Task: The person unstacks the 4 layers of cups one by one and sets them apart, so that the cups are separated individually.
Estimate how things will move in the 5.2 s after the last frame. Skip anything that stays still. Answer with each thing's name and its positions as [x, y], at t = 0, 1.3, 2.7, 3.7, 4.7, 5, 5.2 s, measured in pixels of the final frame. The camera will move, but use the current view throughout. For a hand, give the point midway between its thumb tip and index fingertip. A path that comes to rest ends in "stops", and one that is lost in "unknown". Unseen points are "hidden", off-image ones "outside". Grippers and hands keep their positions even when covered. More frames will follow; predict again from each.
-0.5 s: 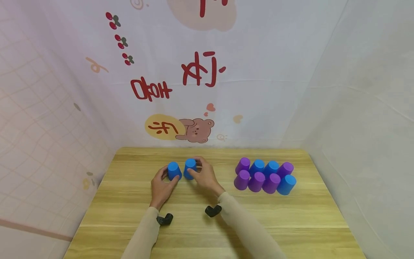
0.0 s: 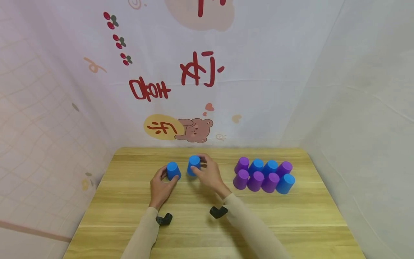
blue plastic cup: [194, 165] [213, 164] [266, 176] [304, 186] [294, 197] stops
right hand: [193, 163] [213, 161] [271, 173] [310, 186] [300, 196] stops

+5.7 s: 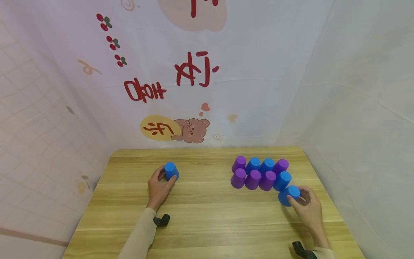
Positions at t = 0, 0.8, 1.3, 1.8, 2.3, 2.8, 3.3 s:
blue plastic cup: [171, 171] [204, 178] [237, 196] [260, 198] [269, 196] [273, 195] [274, 195]
left hand: [170, 172] [204, 180] [239, 197] [263, 199] [271, 198] [274, 197] [275, 196]

